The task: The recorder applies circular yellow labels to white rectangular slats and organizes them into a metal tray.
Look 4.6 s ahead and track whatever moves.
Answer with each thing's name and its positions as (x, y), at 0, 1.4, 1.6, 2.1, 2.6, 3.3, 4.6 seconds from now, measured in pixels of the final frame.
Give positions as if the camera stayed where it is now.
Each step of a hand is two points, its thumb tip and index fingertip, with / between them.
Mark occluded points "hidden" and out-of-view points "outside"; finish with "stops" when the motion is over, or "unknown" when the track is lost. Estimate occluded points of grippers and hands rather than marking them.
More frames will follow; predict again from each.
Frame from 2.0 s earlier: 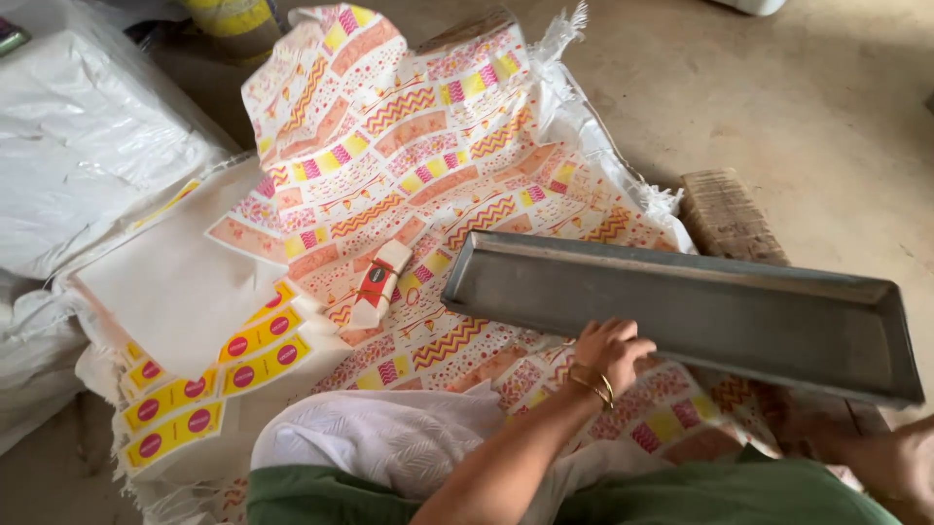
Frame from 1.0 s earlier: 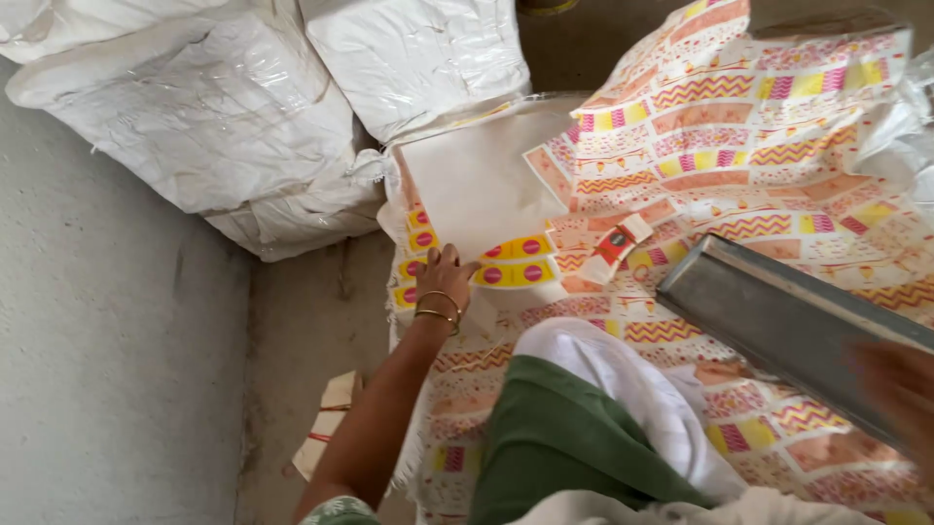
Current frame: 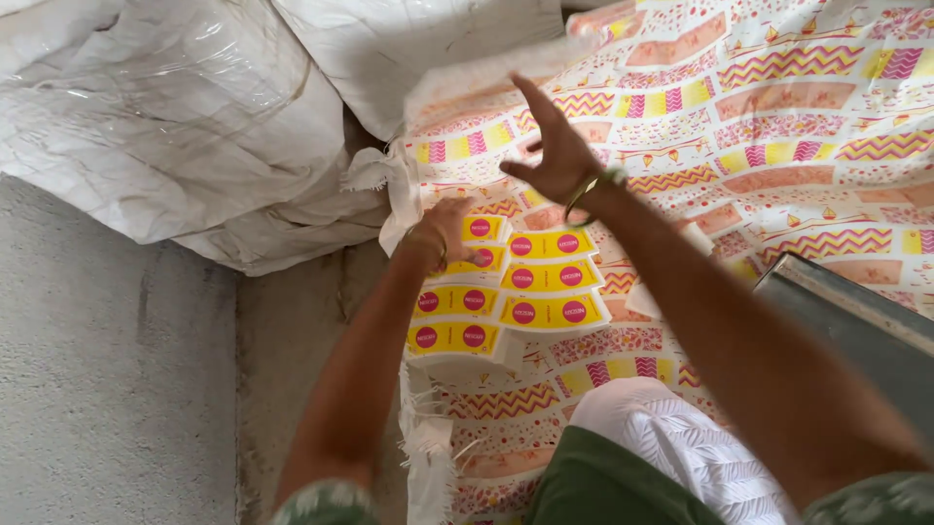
stack of yellow labels: (549, 279) (549, 279) (549, 279) (540, 280) (551, 273) (523, 249) (538, 259)
white-backed paper sheet: (489, 80) (505, 162) stops
left hand: (478, 247)/(471, 193) (465, 232)/(462, 226) (469, 235)/(464, 224) (497, 267)/(490, 249) (495, 260)/(483, 252) (472, 251)/(462, 220) (481, 255)/(461, 228)
right hand: (498, 180)/(521, 90) (484, 324)/(510, 258) (509, 286)/(529, 252) (568, 276)/(597, 274) (583, 214)/(585, 242) (523, 199)/(538, 222) (553, 216)/(560, 209)

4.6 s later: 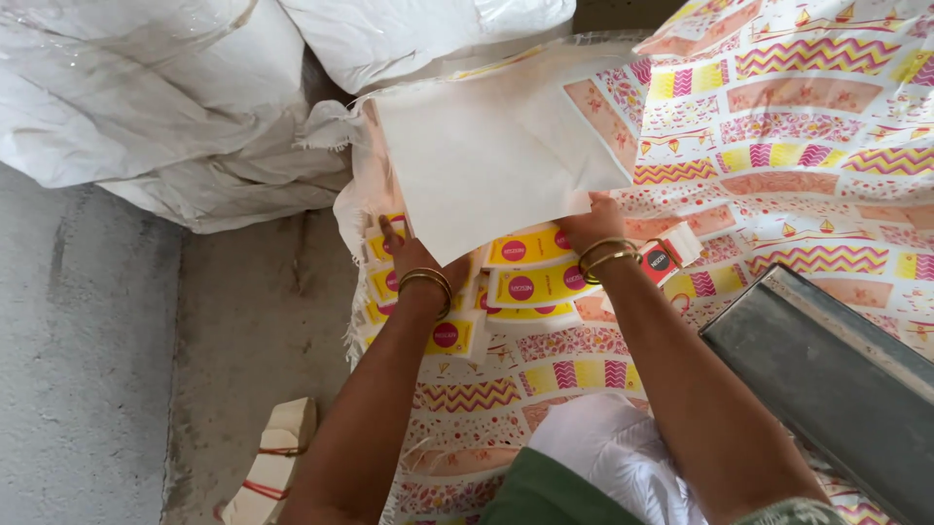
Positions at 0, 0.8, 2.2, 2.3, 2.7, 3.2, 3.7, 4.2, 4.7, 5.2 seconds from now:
stack of yellow labels: (534, 260) (834, 446) outside outside outside outside outside outside outside outside
left hand: (472, 252)/(452, 218) (482, 283)/(467, 277) outside outside outside outside outside outside outside outside
right hand: (556, 214)/(564, 206) (881, 365)/(865, 357) outside outside outside outside outside outside outside outside

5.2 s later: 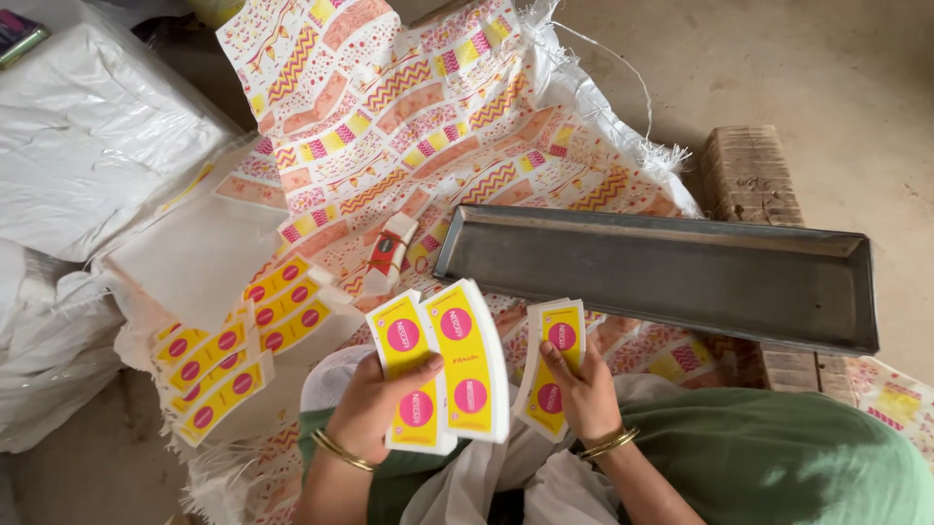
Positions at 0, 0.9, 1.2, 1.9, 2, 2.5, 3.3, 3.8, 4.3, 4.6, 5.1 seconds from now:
stack of yellow labels: (467, 365) (530, 361) (497, 361) (453, 382) (395, 422) (319, 446) (328, 419) (355, 426) (353, 433) (339, 436) (333, 435)
left hand: (451, 363)/(454, 350) (493, 329)/(506, 325) (471, 336)/(469, 332) (448, 420)/(402, 345) (406, 467)/(375, 391) (304, 454)/(287, 414) (234, 461)/(265, 407) (331, 406)/(293, 369) (348, 401)/(301, 356) (325, 408)/(285, 361) (326, 463)/(300, 402)
right hand: (546, 347)/(546, 343) (564, 348)/(546, 343) (539, 359)/(541, 344) (456, 441)/(459, 351) (425, 456)/(396, 364) (365, 460)/(312, 401) (352, 441)/(328, 374) (355, 464)/(336, 376) (381, 368)/(337, 344) (344, 486)/(304, 398) (338, 475)/(330, 392)

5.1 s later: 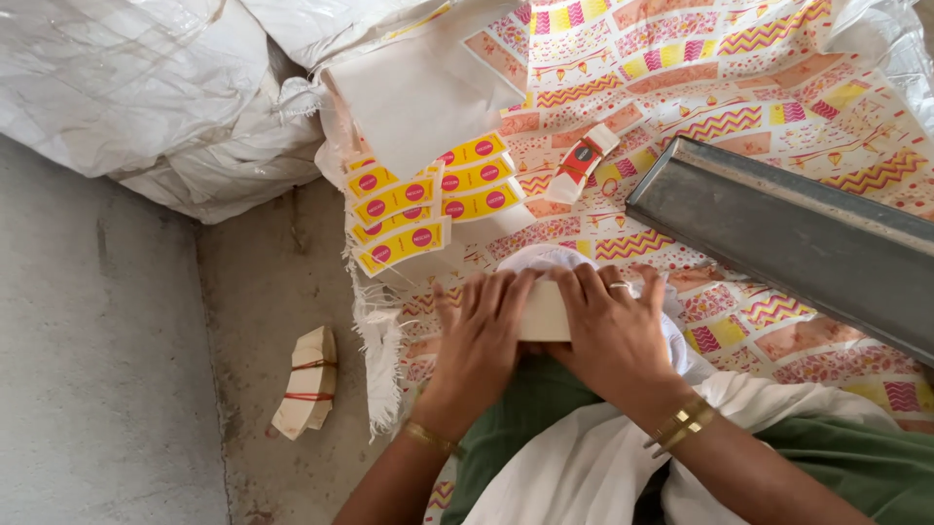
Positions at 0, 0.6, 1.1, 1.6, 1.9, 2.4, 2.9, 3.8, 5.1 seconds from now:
long metal tray: (795, 241) (795, 241) (795, 241) (795, 241) (795, 241) (795, 241) (795, 241) (919, 285) (733, 263)
stack of yellow labels: (543, 311) (534, 310) (533, 315) (547, 313) (539, 309) (548, 312) (617, 278) (779, 222) (649, 197)
left hand: (526, 334)/(527, 268) (436, 328)/(457, 273) (525, 278)/(483, 225) (537, 257)/(525, 240) (438, 237)/(476, 222) (485, 311)/(501, 220) (593, 285)/(625, 241) (632, 230)/(630, 226) (676, 174)/(665, 139)
right hand: (532, 348)/(552, 269) (554, 340)/(544, 260) (539, 349)/(539, 271) (531, 346)/(560, 274) (532, 339)/(568, 281) (542, 346)/(567, 273) (623, 317)/(646, 252) (764, 228)/(800, 239) (672, 208)/(678, 174)

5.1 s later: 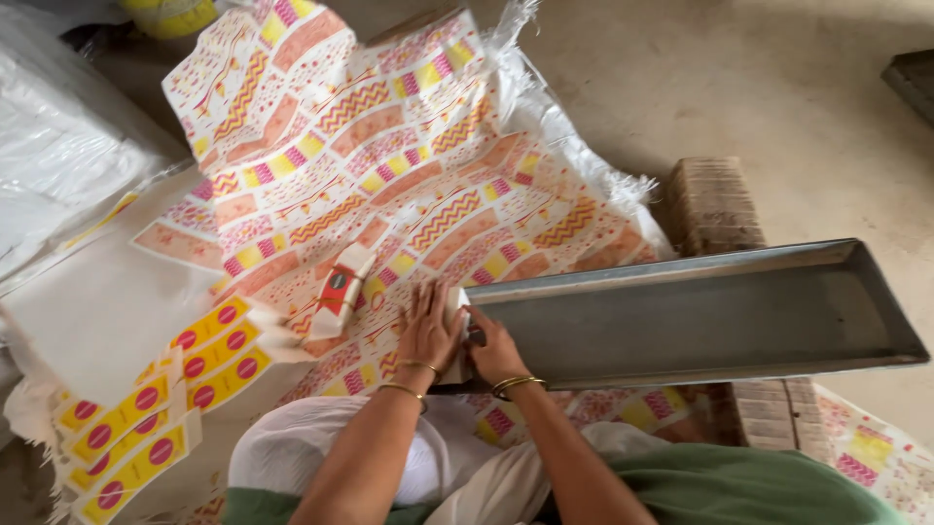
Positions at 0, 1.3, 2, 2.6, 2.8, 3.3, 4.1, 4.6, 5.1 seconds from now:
stack of yellow labels: (454, 335) (445, 350) (466, 356) stops
stack of yellow labels: (124, 440) (124, 440) (118, 469) (125, 456) (117, 459) (135, 478) outside outside outside
left hand: (466, 309)/(445, 278) (202, 459)/(196, 436) (168, 486)/(153, 451) (188, 494)/(122, 446) (143, 491)/(110, 447) (143, 524)/(136, 486) outside outside outside
right hand: (477, 340)/(469, 306) (471, 352)/(465, 324) (360, 429)/(349, 406) (182, 449)/(198, 450) (152, 474)/(167, 475) (188, 391)/(188, 413) (294, 451)/(261, 448) outside outside/(426, 480)

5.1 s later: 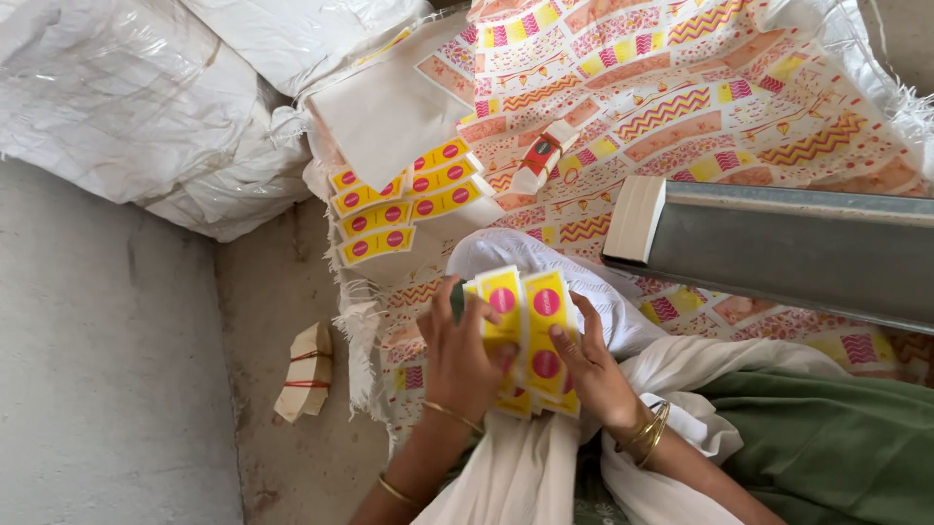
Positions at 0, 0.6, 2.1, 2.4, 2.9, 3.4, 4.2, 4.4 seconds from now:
stack of yellow labels: (522, 338) (521, 346) (527, 293) (558, 324) (441, 287) (557, 316) (450, 319) (456, 316)
left hand: (505, 343)/(483, 305) (527, 379)/(476, 300) (532, 323)/(516, 292) (526, 296)/(536, 292) (441, 278)/(453, 271) (552, 300)/(524, 269) (391, 346)/(408, 304) (403, 335)/(410, 295)
right hand: (558, 339)/(570, 303) (561, 325)/(568, 311) (544, 316)/(571, 295) (588, 304)/(578, 291) (635, 284)/(623, 282) (576, 315)/(560, 297) (490, 342)/(477, 287) (479, 338)/(482, 290)

